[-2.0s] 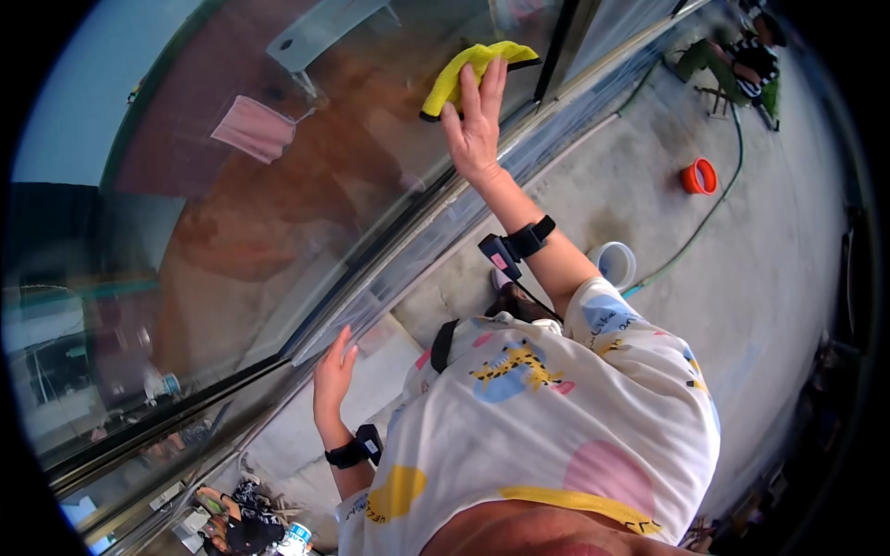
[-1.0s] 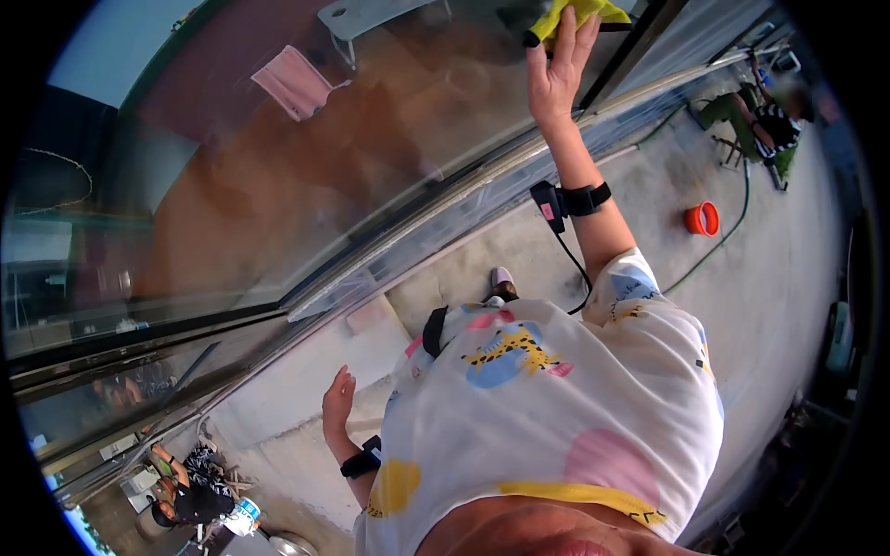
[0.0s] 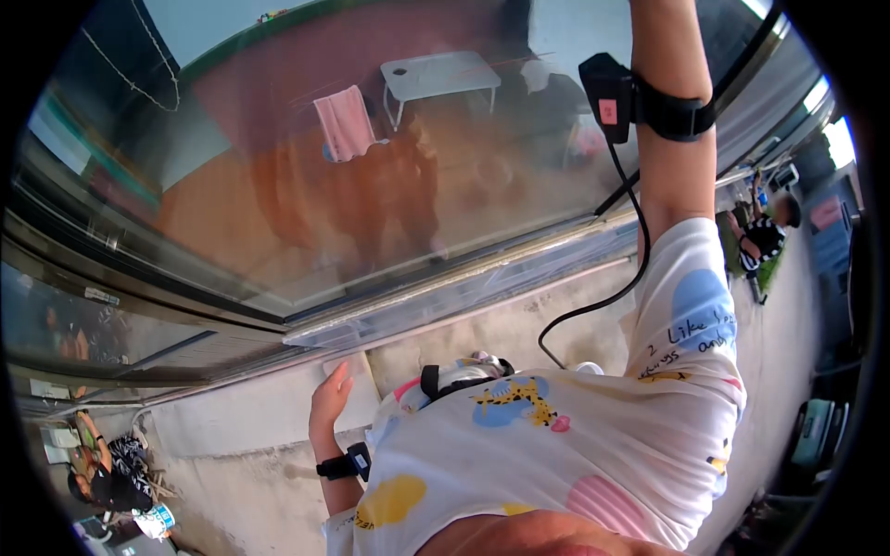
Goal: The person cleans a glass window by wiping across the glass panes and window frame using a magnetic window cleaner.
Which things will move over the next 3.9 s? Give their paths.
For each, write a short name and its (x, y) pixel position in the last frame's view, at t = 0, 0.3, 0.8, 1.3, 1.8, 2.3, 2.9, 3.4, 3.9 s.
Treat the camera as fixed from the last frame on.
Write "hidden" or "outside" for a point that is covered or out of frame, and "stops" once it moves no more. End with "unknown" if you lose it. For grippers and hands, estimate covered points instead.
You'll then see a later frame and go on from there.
yellow cleaning cloth with black trim: (463, 184) (436, 202) (595, 73) (591, 66) (594, 166) (599, 190) (603, 206) (720, 81) hidden

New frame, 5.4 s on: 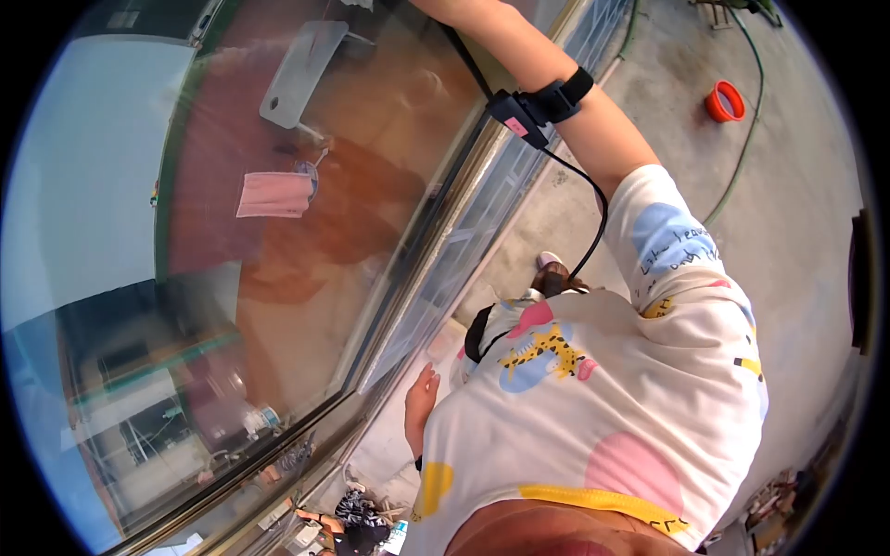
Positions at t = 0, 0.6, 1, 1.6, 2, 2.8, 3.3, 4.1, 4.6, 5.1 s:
yellow cleaning cloth with black trim: hidden (515, 95) (488, 146) (486, 132) (463, 176) (519, 72) hidden hidden hidden outside

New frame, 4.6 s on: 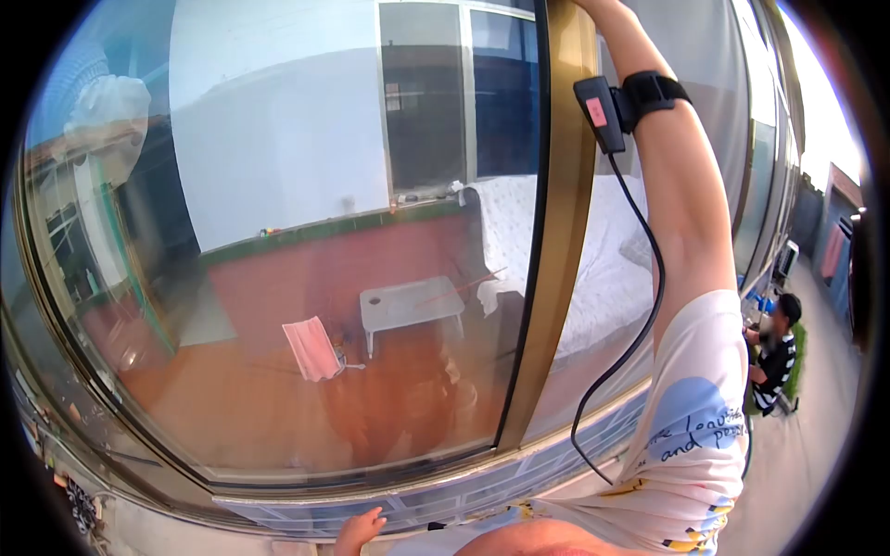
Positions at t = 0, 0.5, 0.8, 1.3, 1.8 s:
yellow cleaning cloth with black trim: (569, 252) (552, 343) (543, 379) (519, 443) (554, 434)

